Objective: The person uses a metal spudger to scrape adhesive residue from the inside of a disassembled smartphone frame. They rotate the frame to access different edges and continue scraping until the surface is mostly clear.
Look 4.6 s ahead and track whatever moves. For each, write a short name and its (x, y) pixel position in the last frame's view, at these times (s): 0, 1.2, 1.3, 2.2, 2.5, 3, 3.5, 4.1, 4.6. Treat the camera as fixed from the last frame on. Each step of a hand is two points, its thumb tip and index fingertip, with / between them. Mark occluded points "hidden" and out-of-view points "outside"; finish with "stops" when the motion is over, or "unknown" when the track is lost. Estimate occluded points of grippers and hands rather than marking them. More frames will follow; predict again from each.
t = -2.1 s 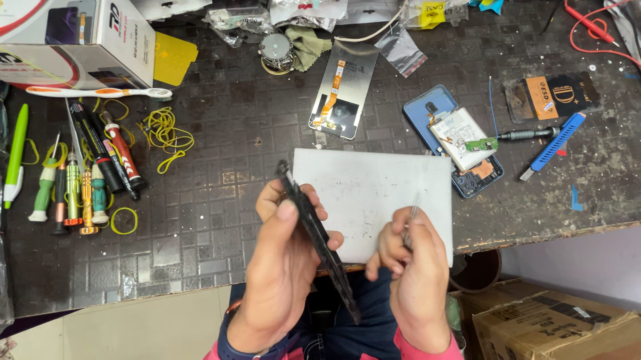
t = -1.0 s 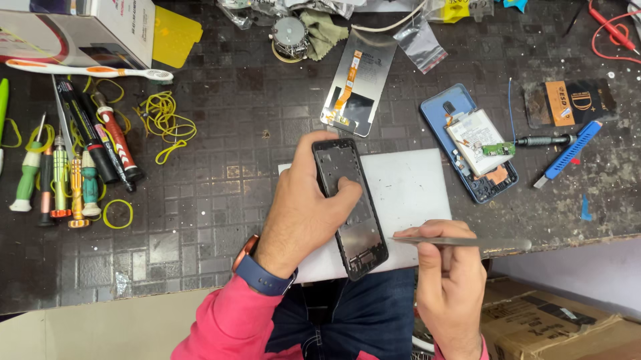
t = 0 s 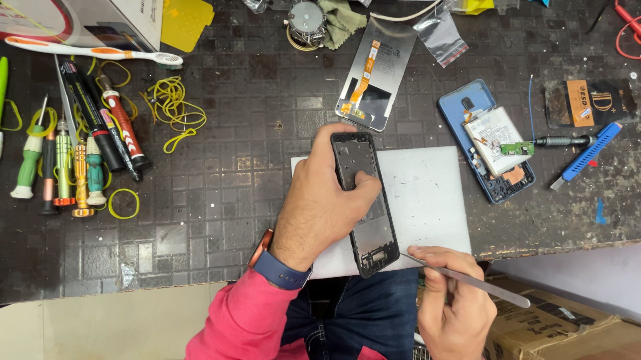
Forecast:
black smartphone frame: (366, 204) (364, 203) (363, 202) (379, 202) (375, 200) (371, 205) (375, 206) (364, 207) (365, 207)
metal tweezers (spudger): (466, 279) (441, 262) (432, 268) (283, 250) (276, 252) (349, 302) (459, 270) (484, 277) (466, 276)
left hand: (364, 177)/(351, 131) (365, 177)/(349, 130) (365, 177)/(347, 131) (354, 181)/(336, 133) (354, 179)/(336, 135) (356, 180)/(337, 133) (359, 179)/(340, 133) (356, 176)/(349, 131) (356, 176)/(349, 134)
right hand: (430, 262)/(433, 255) (415, 257)/(416, 252) (411, 260)/(410, 253) (263, 279)/(295, 231) (264, 280)/(288, 237) (345, 301)/(346, 283) (441, 286)/(429, 258) (449, 263)/(455, 256) (433, 265)/(437, 257)

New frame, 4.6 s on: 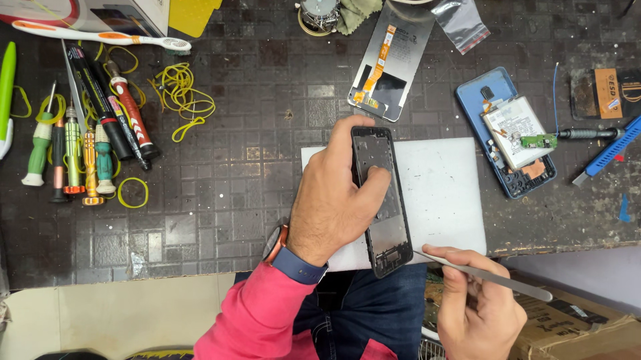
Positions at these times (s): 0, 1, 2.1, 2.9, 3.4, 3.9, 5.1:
black smartphone frame: (383, 201) (380, 199) (380, 198) (375, 202) (375, 202) (376, 203) (370, 200)
metal tweezers (spudger): (484, 274) (480, 269) (469, 227) (457, 207) (462, 216) (457, 183) (400, 208)
left hand: (374, 167)/(368, 123) (373, 168)/(367, 122) (373, 163)/(365, 120) (378, 162)/(351, 134) (380, 165)/(352, 136) (383, 164)/(356, 135) (384, 171)/(357, 133)
right hand: (449, 261)/(454, 253) (447, 253)/(452, 248) (439, 222)/(442, 214) (421, 192)/(425, 186) (427, 215)/(430, 202) (421, 183)/(425, 175) (406, 218)/(410, 215)

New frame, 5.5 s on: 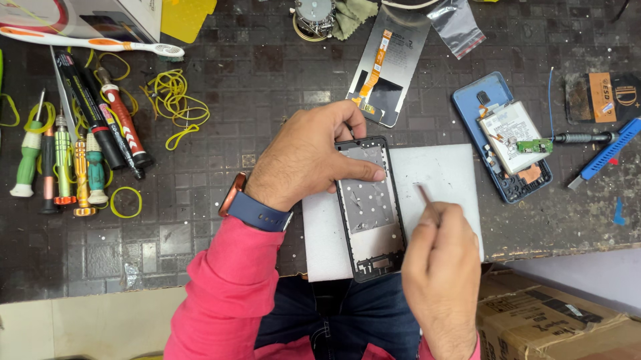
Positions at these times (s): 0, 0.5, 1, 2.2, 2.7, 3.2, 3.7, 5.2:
black smartphone frame: (371, 209) (370, 211) (368, 206) (371, 210) (365, 222) stops
metal tweezers (spudger): (427, 200) (399, 192) (396, 175) (397, 148) (504, 219) (431, 290) (410, 297) (403, 239)
left hand: (383, 178)/(356, 140) (382, 178)/(356, 139) (380, 175)/(353, 138) (382, 173)/(356, 138) (377, 163)/(374, 155) (365, 156)/(357, 147) (366, 159)/(356, 141) (365, 164)/(355, 144)
right hand: (428, 215)/(428, 212) (399, 195)/(407, 196) (405, 191)/(407, 190) (392, 174)/(403, 177) (502, 220)/(484, 208) (428, 291)/(445, 294) (400, 287)/(418, 308) (394, 231)/(404, 238)

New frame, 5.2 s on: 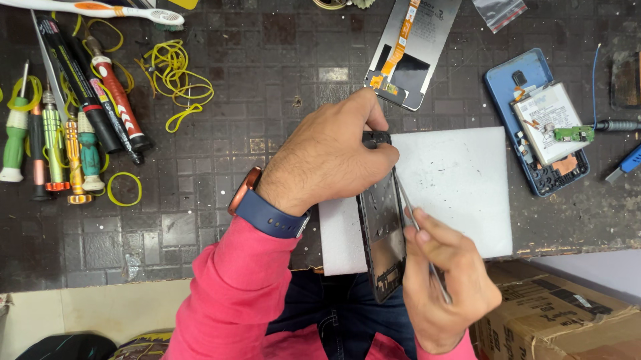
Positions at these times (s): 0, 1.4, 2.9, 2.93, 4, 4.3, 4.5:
metal tweezers (spudger): (422, 237) (421, 227) (428, 298) (428, 303) (418, 315) (421, 316) (426, 319)
right hand: (412, 228)/(423, 237) (412, 216)/(424, 227) (424, 299)/(438, 310) (424, 305)/(438, 317) (412, 321)/(432, 328) (419, 325)/(442, 327) (425, 330)/(450, 329)

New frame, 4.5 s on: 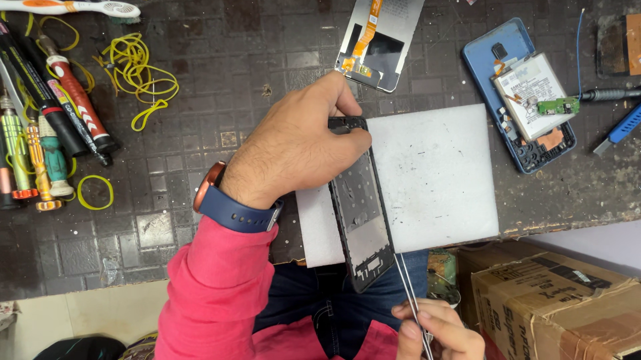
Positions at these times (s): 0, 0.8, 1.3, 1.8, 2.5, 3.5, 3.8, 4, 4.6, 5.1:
metal tweezers (spudger): (413, 304) (416, 306) (415, 306) (416, 306) (417, 303) (410, 307) (410, 309) (411, 299) (407, 307) (440, 302)
right hand: (412, 316)/(437, 313) (418, 316)/(435, 308) (411, 315)/(426, 308) (416, 306)/(422, 304) (409, 300)/(421, 307) (401, 299)/(411, 307) (398, 301)/(407, 305) (402, 297)/(414, 304) (402, 286)/(410, 289) (452, 292)/(450, 288)

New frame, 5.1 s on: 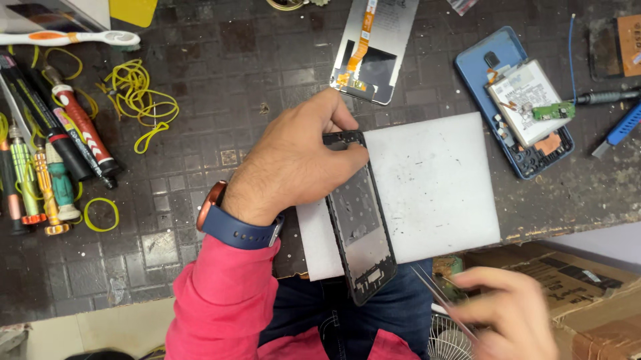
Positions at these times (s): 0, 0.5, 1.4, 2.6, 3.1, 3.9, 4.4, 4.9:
black smartphone frame: (360, 216) (360, 212) (368, 206) (396, 167) (389, 160) (379, 159) stops
metal tweezers (spudger): (447, 304) (431, 271) hidden (543, 235) (541, 188) (538, 172) (539, 175) (528, 172)
left hand: (365, 146)/(350, 125) (363, 147)/(347, 128) (390, 141)/(391, 111) (410, 244)/(417, 138) (392, 221)/(403, 138) (378, 214)/(402, 129) (378, 212)/(403, 128) (383, 211)/(401, 127)
right hand: (458, 293)/(456, 290) (403, 258)/(414, 246) (412, 266)/(415, 263) (477, 222)/(485, 213) (469, 208)/(482, 193) (479, 174)/(495, 171) (478, 173)/(497, 171) (467, 181)/(474, 182)

